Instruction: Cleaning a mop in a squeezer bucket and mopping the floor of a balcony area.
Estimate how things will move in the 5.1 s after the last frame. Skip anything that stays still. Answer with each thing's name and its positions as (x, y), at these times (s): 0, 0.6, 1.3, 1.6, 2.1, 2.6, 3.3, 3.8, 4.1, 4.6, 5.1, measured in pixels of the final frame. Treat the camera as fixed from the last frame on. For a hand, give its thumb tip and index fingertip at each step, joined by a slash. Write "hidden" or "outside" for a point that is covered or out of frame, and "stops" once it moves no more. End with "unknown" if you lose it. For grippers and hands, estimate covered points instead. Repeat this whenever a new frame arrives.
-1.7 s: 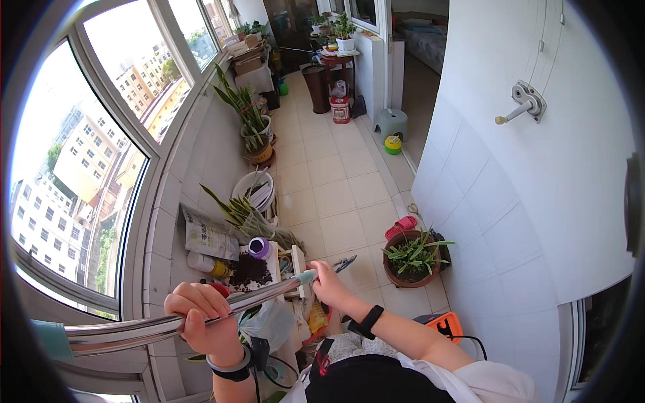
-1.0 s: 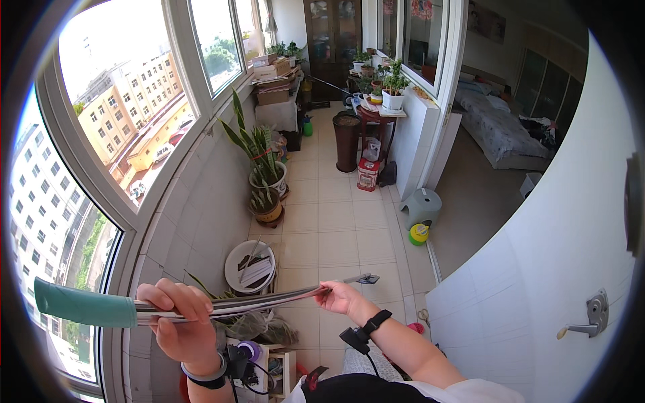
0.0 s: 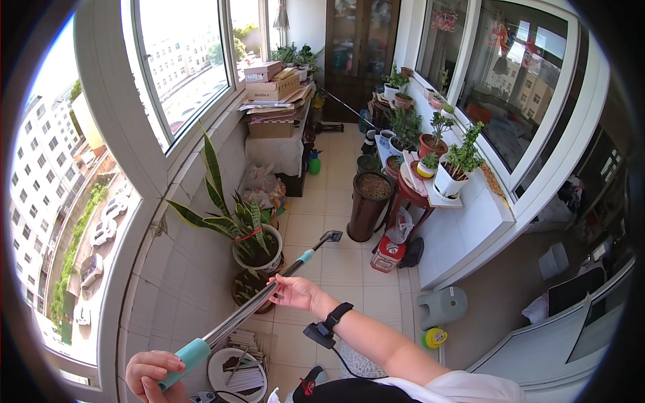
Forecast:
flat mop with teal and steel handle: (257, 300) (320, 160) (320, 134) (323, 136) (342, 121) (340, 119) (333, 123) (329, 112) (330, 110) (322, 130) (319, 129)
left hand: (145, 382)/(157, 367) (280, 192)/(284, 178) (298, 148)/(298, 141) (294, 150)/(293, 147) (323, 131)/(321, 128) (327, 123)/(323, 124) (312, 123)/(312, 127) (319, 113)/(317, 116) (320, 112)/(318, 116) (311, 132)/(314, 136) (310, 124)/(312, 128)
right hand: (278, 275)/(274, 278) (305, 184)/(305, 184) (312, 151)/(313, 154) (309, 158)/(308, 162) (333, 139)/(331, 143) (330, 139)/(333, 142) (319, 142)/(324, 143) (319, 129)/(324, 131) (323, 124)/(329, 126) (312, 147)/(313, 150) (308, 144)/(310, 149)

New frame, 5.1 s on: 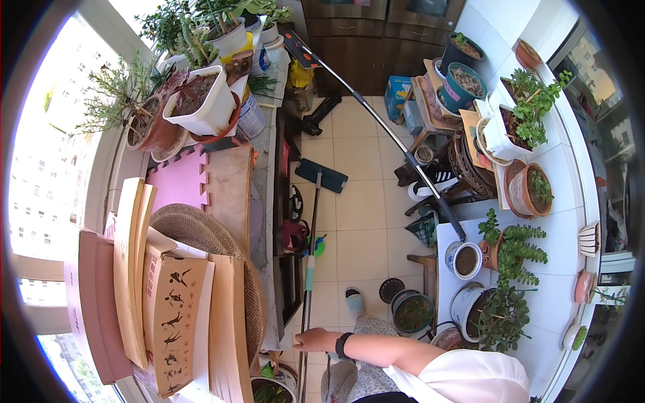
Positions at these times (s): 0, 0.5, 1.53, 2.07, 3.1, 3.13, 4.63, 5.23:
flat mop with teal and steel handle: (310, 267) (316, 265) (347, 244) (317, 362) (334, 387) (335, 384) outside outside
left hand: (290, 393)/(297, 395) (294, 384)/(302, 388) (303, 375)/(308, 372) outside outside outside outside outside
right hand: (294, 346)/(302, 342) (295, 334)/(302, 330) (324, 284)/(328, 277) outside/(293, 398) outside outside outside outside

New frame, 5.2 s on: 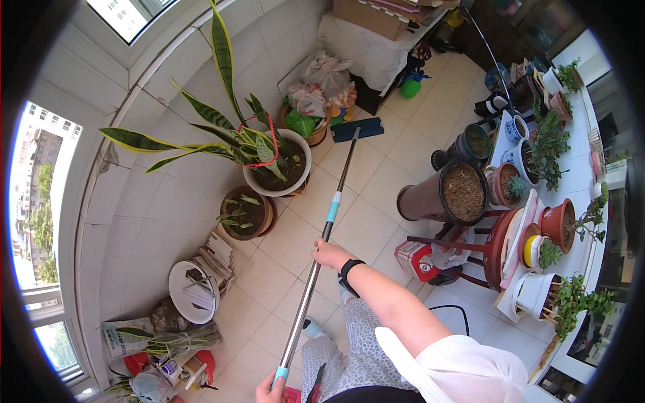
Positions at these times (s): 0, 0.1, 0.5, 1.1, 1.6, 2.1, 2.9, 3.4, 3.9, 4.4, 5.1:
flat mop with teal and steel handle: (331, 218) (322, 234) (302, 315) (337, 244) (373, 219) (289, 309) (281, 349) (303, 313) (247, 361) (246, 388) (220, 365)
left hand: (284, 380)/(288, 381) (280, 391)/(283, 390) outside (276, 388)/(275, 384) (295, 352)/(291, 343) outside outside outside/(250, 401) outside outside outside
right hand: (313, 254)/(316, 245) (310, 270)/(313, 264) (284, 365)/(291, 356) (314, 282)/(319, 274) (347, 253)/(352, 242) (252, 344)/(261, 337) (249, 380)/(258, 376) (292, 320)/(295, 315) (240, 382)/(246, 381) outside (225, 388)/(230, 386)

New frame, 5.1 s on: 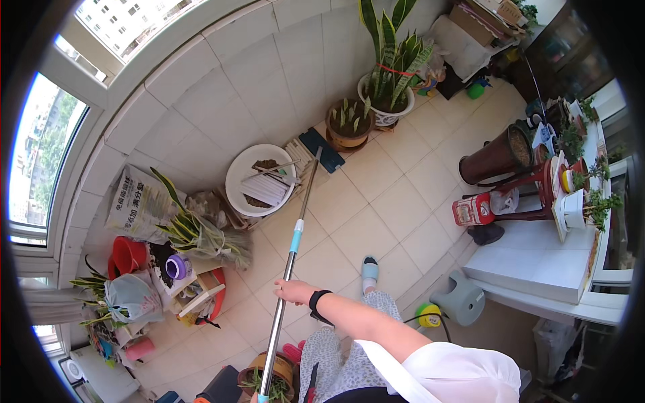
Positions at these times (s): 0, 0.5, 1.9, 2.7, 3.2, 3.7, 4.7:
flat mop with teal and steel handle: (295, 244) (298, 299) (285, 303) (293, 303) (375, 224) (374, 197) (364, 194)
left hand: outside/(255, 396) outside outside (160, 395)/(155, 395) (226, 348)/(213, 333) (300, 236)/(299, 229) (332, 208)/(319, 200)
right hand: (277, 290)/(282, 291) (264, 350)/(272, 351) (251, 355)/(254, 347) (231, 335)/(242, 339) (342, 253)/(340, 245) (459, 266)/(453, 273) (474, 220)/(462, 223)

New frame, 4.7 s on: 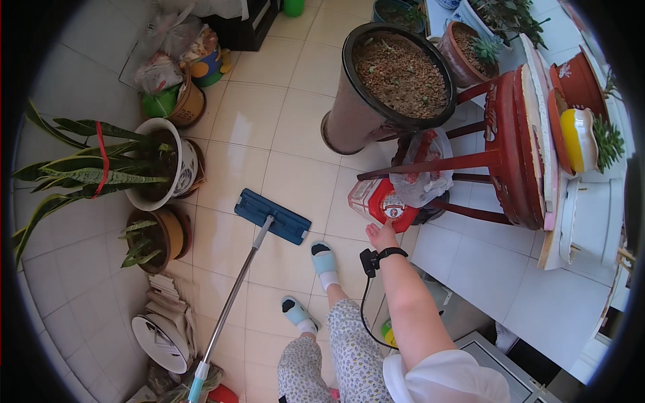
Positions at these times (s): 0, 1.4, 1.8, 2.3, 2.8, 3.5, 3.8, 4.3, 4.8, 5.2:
flat mop with teal and steel handle: (220, 327) (264, 333) (270, 322) (258, 319) (240, 327) (277, 374) (302, 368) (336, 361) outside (311, 387)
red and white tin: (383, 203) (296, 175) (225, 140) (218, 135) stops
left hand: outside/(187, 402) outside outside outside outside outside outside outside outside outside
right hand: (391, 218)/(377, 226) (306, 187)/(309, 186) (235, 148)/(242, 150) (277, 280)/(280, 292) (229, 341)/(233, 344) (265, 369)/(274, 367) (285, 375)/(284, 376) (317, 365)/(319, 364) outside (282, 372)/(296, 365)

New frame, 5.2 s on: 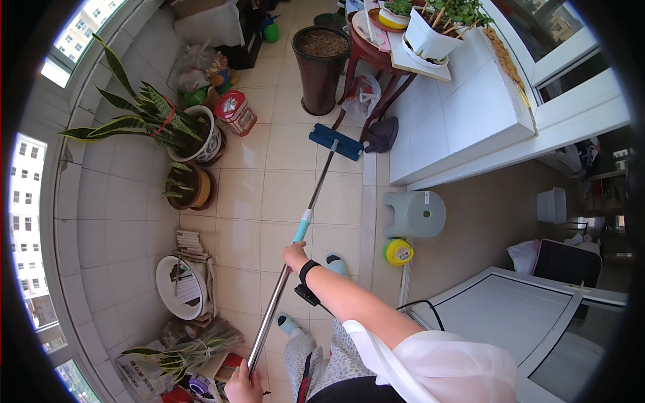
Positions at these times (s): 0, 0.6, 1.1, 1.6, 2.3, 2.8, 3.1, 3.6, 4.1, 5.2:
flat mop with teal and steel handle: (301, 232) (253, 324) (268, 286) (291, 266) (249, 305) (265, 308) (255, 362) (266, 303) (252, 356) (278, 363)
left hand: (256, 373)/(246, 363) outside outside/(173, 402) outside/(180, 393) outside outside outside outside outside outside
right hand: (283, 249)/(295, 248) (237, 345)/(247, 340) (252, 286)/(254, 290) (278, 258)/(289, 258) (234, 316)/(253, 307) (256, 330)/(264, 318) outside/(247, 394) (259, 319)/(263, 316) (222, 387)/(230, 385) (256, 370)/(261, 368)

